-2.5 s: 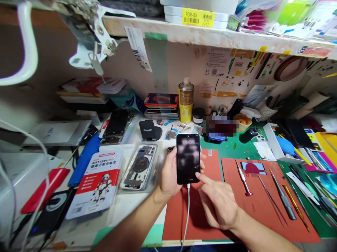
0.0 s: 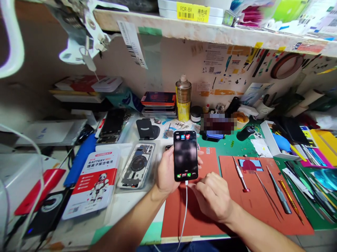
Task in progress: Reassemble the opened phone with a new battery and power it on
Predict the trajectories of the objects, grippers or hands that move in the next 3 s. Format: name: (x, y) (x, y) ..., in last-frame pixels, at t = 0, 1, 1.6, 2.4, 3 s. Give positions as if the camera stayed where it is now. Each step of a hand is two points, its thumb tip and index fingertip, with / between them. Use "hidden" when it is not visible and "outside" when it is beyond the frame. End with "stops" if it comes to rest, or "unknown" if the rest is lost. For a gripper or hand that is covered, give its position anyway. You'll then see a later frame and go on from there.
black smartphone: (185, 155) (184, 152) (184, 153) (183, 161) (199, 156)
white charging cable: (186, 212) (184, 209) (183, 210) (174, 239) (186, 243)
left hand: (176, 144)/(198, 149) (173, 143)/(196, 149) (172, 145)/(196, 151) (165, 155)/(196, 155) (178, 149)/(195, 134)
right hand: (195, 186)/(193, 190) (200, 197)/(193, 195) (200, 200)/(192, 199) (191, 222)/(186, 211) (193, 220)/(196, 199)

